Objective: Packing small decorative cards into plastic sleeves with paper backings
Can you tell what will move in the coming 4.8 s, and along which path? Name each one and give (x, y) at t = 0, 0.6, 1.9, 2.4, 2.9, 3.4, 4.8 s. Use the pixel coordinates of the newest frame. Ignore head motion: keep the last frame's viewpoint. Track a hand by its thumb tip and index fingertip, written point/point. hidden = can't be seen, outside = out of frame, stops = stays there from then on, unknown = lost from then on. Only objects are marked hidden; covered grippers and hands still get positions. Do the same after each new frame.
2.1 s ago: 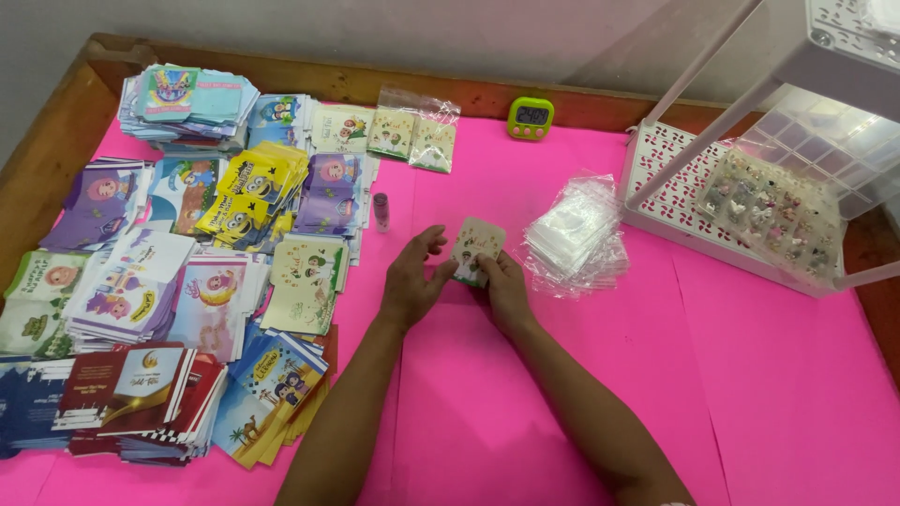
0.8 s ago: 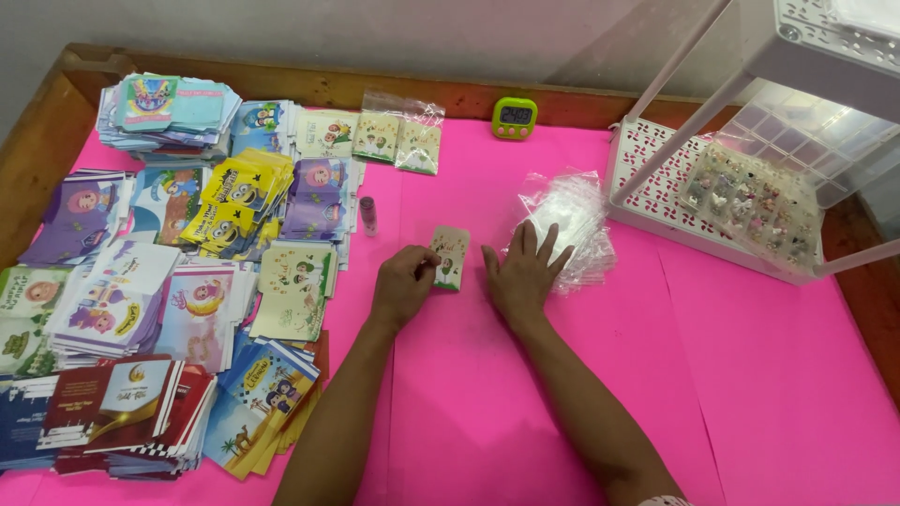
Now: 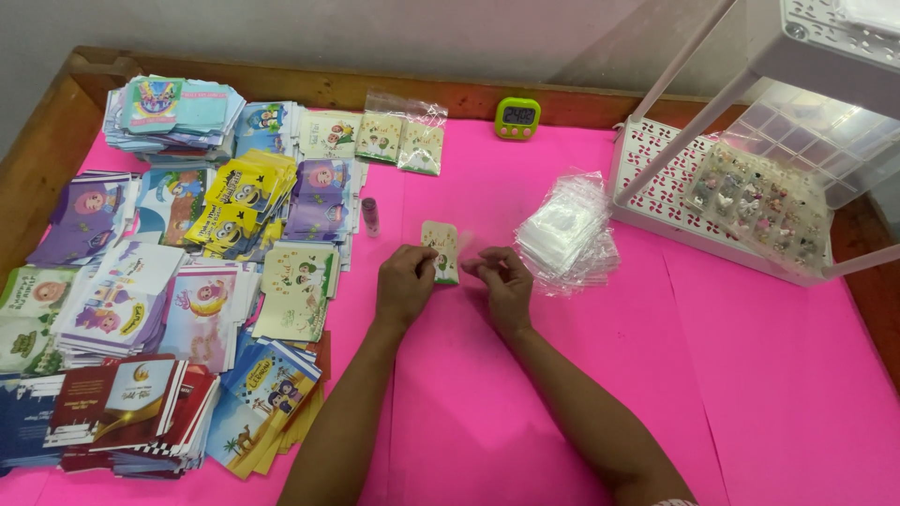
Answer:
cream illustrated card bundle: (440, 253) (441, 250) (444, 258) (435, 231) (429, 233) (427, 236) (439, 259)
clear plastic sleeve: (474, 256) (446, 283) (454, 296) (445, 309) (446, 304) (452, 303) (457, 304)
left hand: (429, 260)/(436, 256) (427, 253)/(431, 259) (441, 263)/(433, 266) (425, 252)/(429, 234) (429, 262)/(423, 238) (424, 265)/(421, 237) (422, 250)/(419, 230)
right hand: (479, 268)/(479, 254) (451, 302)/(444, 282) (457, 265)/(456, 257) (441, 282)/(434, 271) (440, 277)/(439, 268) (446, 275)/(449, 260) (448, 279)/(448, 255)

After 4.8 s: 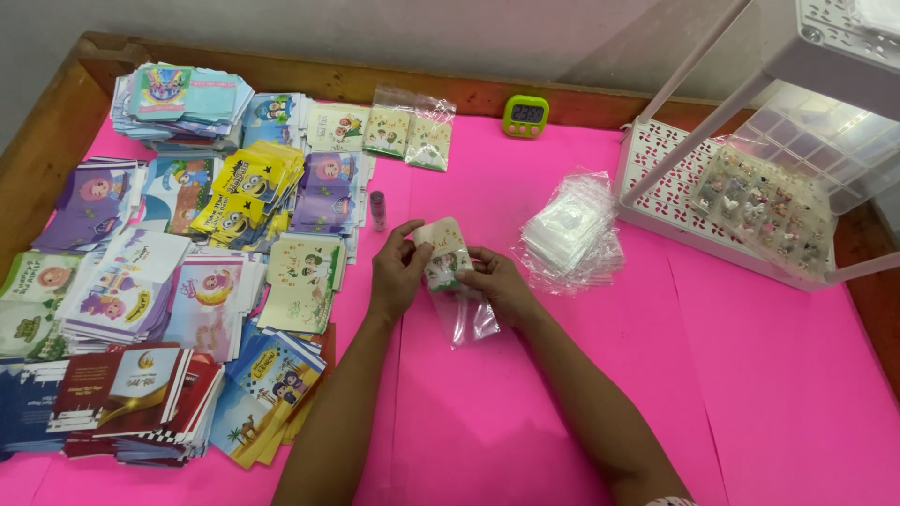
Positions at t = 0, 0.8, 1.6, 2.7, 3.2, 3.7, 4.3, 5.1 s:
cream illustrated card bundle: (444, 254) (452, 271) (455, 281) (451, 281) (454, 288) (456, 294) stops
left hand: (427, 245)/(425, 224) (429, 245)/(439, 239) (434, 244)/(443, 249) (445, 262)/(444, 246) (447, 261)/(444, 252) (449, 268)/(446, 260) stops
right hand: (453, 275)/(453, 251) (449, 280)/(453, 250) (454, 279)/(462, 239) (445, 291)/(444, 282) (449, 291)/(445, 279) (449, 289)/(447, 277) stops

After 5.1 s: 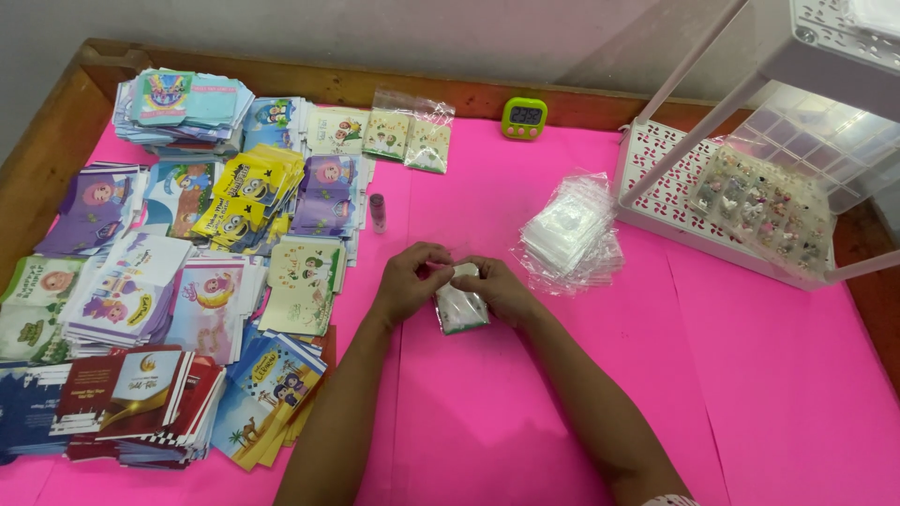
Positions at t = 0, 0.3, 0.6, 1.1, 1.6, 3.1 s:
cream illustrated card bundle: (460, 298) (456, 290) (454, 277) (449, 258) (446, 242) (423, 143)
clear plastic sleeve: (458, 290) (455, 280) (456, 265) (451, 248) (446, 231) (424, 136)
left hand: (454, 271)/(452, 262) (443, 259)/(445, 247) (442, 257)/(430, 227) (430, 255)/(420, 223) (423, 252)/(415, 220) (427, 255)/(433, 240)
right hand: (449, 287)/(448, 272) (451, 282)/(449, 270) (456, 274)/(453, 258) (457, 274)/(457, 255) (458, 277)/(466, 253) (434, 171)/(438, 157)

